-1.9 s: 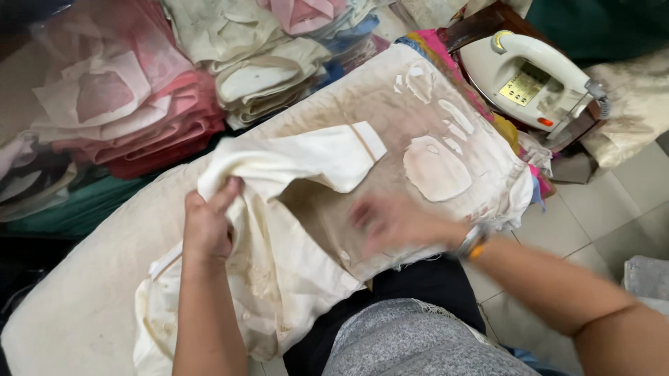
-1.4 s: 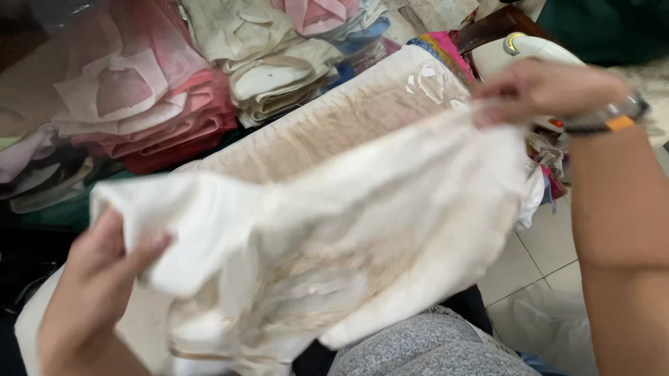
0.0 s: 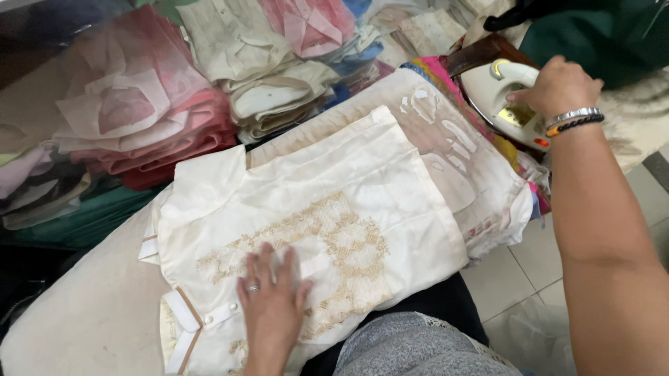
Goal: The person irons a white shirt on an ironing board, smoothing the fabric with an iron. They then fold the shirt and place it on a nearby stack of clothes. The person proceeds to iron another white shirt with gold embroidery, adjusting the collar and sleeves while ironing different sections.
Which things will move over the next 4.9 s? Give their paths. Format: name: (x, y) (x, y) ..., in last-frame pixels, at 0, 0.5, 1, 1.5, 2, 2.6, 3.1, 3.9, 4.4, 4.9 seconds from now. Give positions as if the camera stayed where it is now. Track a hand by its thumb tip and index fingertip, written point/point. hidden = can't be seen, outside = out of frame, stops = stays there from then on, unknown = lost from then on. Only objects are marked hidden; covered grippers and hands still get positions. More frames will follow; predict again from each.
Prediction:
cream electric iron: (517, 102) (443, 159) (329, 172) (300, 169) (266, 196) (232, 229) (213, 252) (210, 267) (222, 220) (254, 188)
left hand: (305, 287)/(285, 255) (316, 293)/(292, 261) (310, 293)/(290, 275) (302, 296)/(297, 283) (290, 300)/(292, 290) (291, 306)/(293, 291) (298, 311)/(299, 296) (302, 311)/(303, 298) (303, 313)/(304, 299) (299, 309)/(303, 297)
right hand: (506, 103)/(554, 84) (442, 169)/(469, 133) (327, 196)/(346, 166) (305, 190)/(324, 162) (280, 215)/(301, 188) (265, 244)/(279, 213) (252, 267)/(259, 230) (242, 283)/(238, 243) (255, 224)/(264, 187) (301, 181)/(324, 149)

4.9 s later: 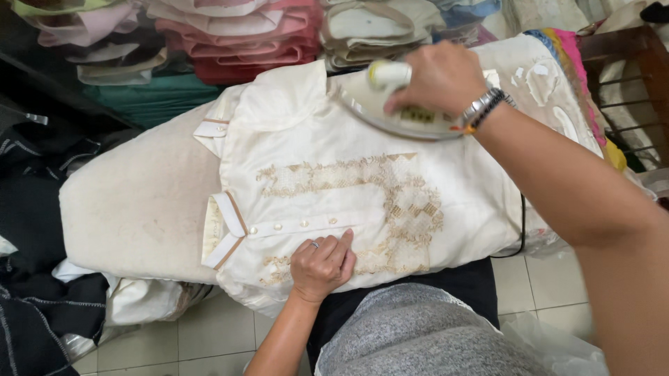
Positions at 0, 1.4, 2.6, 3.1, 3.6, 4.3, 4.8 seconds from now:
cream electric iron: (406, 102) (473, 149) (510, 167) (478, 177) (417, 183) (261, 168) (334, 153)
right hand: (384, 124)/(418, 98) (457, 161)/(491, 131) (493, 170)/(530, 154) (466, 190)/(496, 175) (405, 203)/(432, 172) (248, 196)/(258, 167) (325, 179)/(342, 147)

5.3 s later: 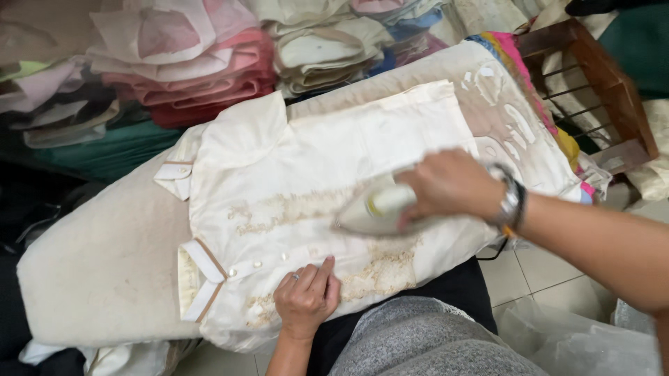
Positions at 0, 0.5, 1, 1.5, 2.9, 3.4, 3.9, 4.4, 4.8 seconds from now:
white shirt with gold embroidery: (334, 211) (334, 211) (339, 193) (322, 182) (343, 161) (347, 177) (333, 182) stops
cream electric iron: (397, 205) (426, 133) (536, 150) (530, 154) (610, 106) (610, 106) (582, 105) (427, 209) (360, 210)
left hand: (325, 276)/(334, 264) (323, 271)/(334, 263) (383, 176)/(370, 138) (245, 235)/(206, 228) (328, 231)/(333, 231) (326, 302)/(320, 280) (354, 284)/(361, 270) (336, 299)/(340, 288) (328, 295)/(332, 292)
right hand: (397, 226)/(417, 193) (408, 154)/(437, 135) (529, 165)/(579, 149) (539, 174)/(580, 146) (456, 197)/(440, 183) (521, 225)/(503, 198) (566, 90)/(613, 91) (432, 230)/(450, 194) (351, 232)/(373, 203)

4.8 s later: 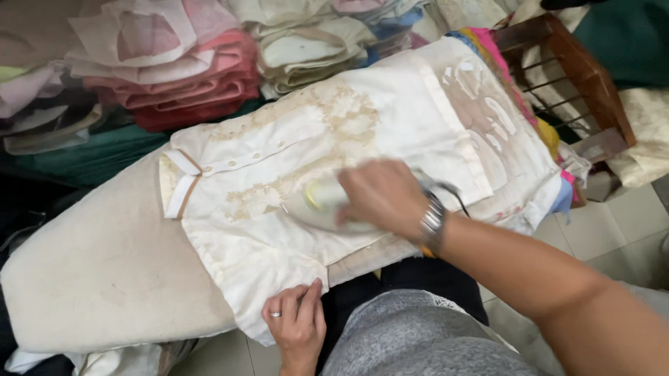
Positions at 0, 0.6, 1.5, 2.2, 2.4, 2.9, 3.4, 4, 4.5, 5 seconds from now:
cream electric iron: (345, 204) (277, 222) (261, 232) (249, 213) (252, 214) (345, 167) (331, 170) (430, 158) (434, 136) (438, 176)
left hand: (317, 290)/(320, 287) (297, 300)/(286, 288) (333, 321)/(298, 304) (332, 319)/(296, 304) (334, 318)/(298, 304) (329, 317)/(294, 303) (324, 319)/(294, 306) (326, 317)/(294, 304) (321, 303)/(282, 300) (320, 301)/(287, 310)
right hand: (337, 226)/(358, 196) (278, 248)/(289, 218) (258, 256)/(269, 219) (248, 247)/(259, 213) (246, 244)/(263, 213) (329, 191)/(361, 168) (317, 192)/(347, 167) (406, 168)/(442, 143) (410, 144)/(449, 139) (426, 186)/(458, 177)

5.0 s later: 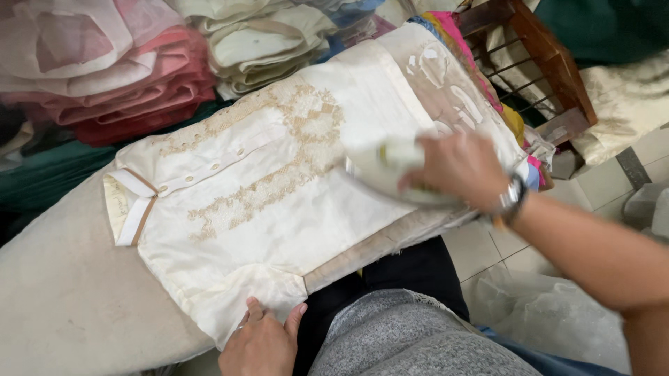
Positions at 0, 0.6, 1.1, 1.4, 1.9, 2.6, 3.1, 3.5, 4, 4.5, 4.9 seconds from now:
white shirt with gold embroidery: (287, 183) (287, 183) (287, 183) (287, 183) (287, 183) (287, 183) (287, 183) (287, 183) (287, 183) (281, 187) (302, 177)
cream electric iron: (410, 172) (363, 135) (323, 143) (342, 109) (301, 171) (359, 224) (383, 214) (386, 139) (238, 197) (506, 125) (533, 74)
left hand: (301, 309)/(268, 320) (302, 313)/(275, 319) (286, 333)/(253, 314) (292, 307)/(257, 275) (289, 315)/(254, 280) (251, 317)/(247, 290) (300, 303)/(288, 276) (293, 308)/(283, 279) (179, 326)/(142, 324) (208, 290)/(150, 286) (246, 282)/(236, 253)
right hand: (398, 183)/(430, 172) (347, 144)/(378, 129) (310, 158)/(342, 132) (321, 136)/(366, 104) (296, 191)/(318, 162) (352, 246)/(372, 217) (384, 232)/(406, 204) (367, 161)/(396, 139) (223, 226)/(242, 201) (482, 126)/(511, 111) (514, 65)/(559, 58)

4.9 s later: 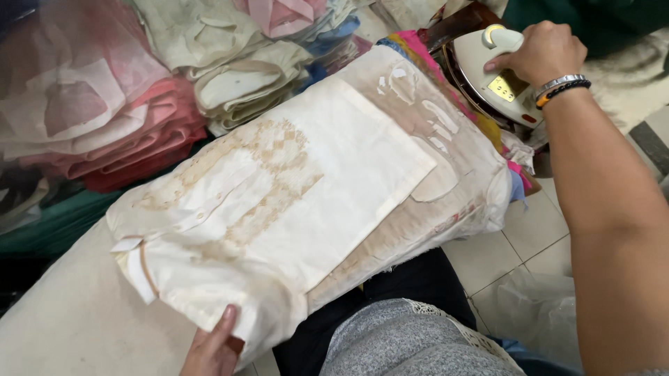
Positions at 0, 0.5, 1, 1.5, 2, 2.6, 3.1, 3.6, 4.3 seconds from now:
white shirt with gold embroidery: (272, 209) (160, 192) (90, 261) (218, 247) (201, 241) (194, 250) stops
cream electric iron: (504, 78) (509, 82) (509, 82) (509, 82) (509, 82) (509, 82) (500, 77) (414, 161) (301, 209)
left hand: (233, 312)/(227, 283) outside outside (328, 362)/outside (247, 211)/(234, 192) (232, 264)/(233, 269) (243, 294)/(243, 285) (241, 295)/(240, 294) (235, 296)/(234, 302)
right hand: (483, 73)/(527, 60) (361, 272)/(324, 197) (272, 173)/(253, 173) (451, 177)/(432, 174) (398, 168)/(411, 135) (417, 165)/(417, 138) (487, 67)/(533, 50) (419, 185)/(432, 136) (295, 229)/(313, 193)

